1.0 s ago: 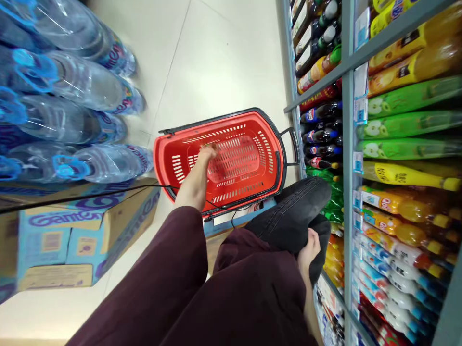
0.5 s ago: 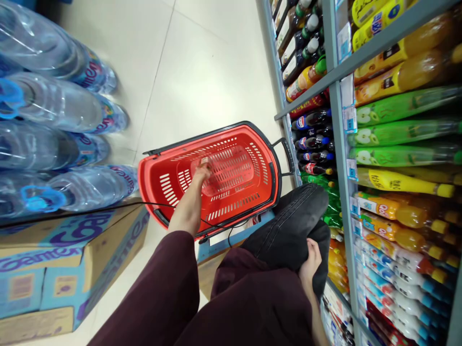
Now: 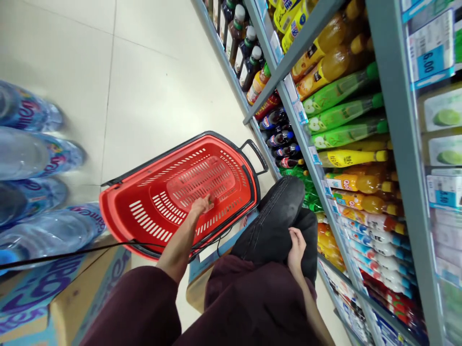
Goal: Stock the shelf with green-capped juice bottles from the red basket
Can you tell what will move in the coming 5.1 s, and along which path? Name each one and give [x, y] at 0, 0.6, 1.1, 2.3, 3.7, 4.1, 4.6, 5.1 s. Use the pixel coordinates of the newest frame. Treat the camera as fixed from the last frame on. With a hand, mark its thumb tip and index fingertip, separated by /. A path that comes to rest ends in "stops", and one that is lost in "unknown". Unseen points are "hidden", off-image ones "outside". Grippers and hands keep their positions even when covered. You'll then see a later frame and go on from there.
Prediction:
small green-capped juice bottle: hidden hidden [281, 211] [326, 244] [328, 244] stops
right hand: [292, 231]/[287, 232] [298, 235]/[291, 234] [310, 243]/[304, 241] [337, 251]/[316, 234] [331, 240]/[327, 234] [332, 242]/[326, 236] [337, 244]/[332, 235] [337, 245]/[336, 237]

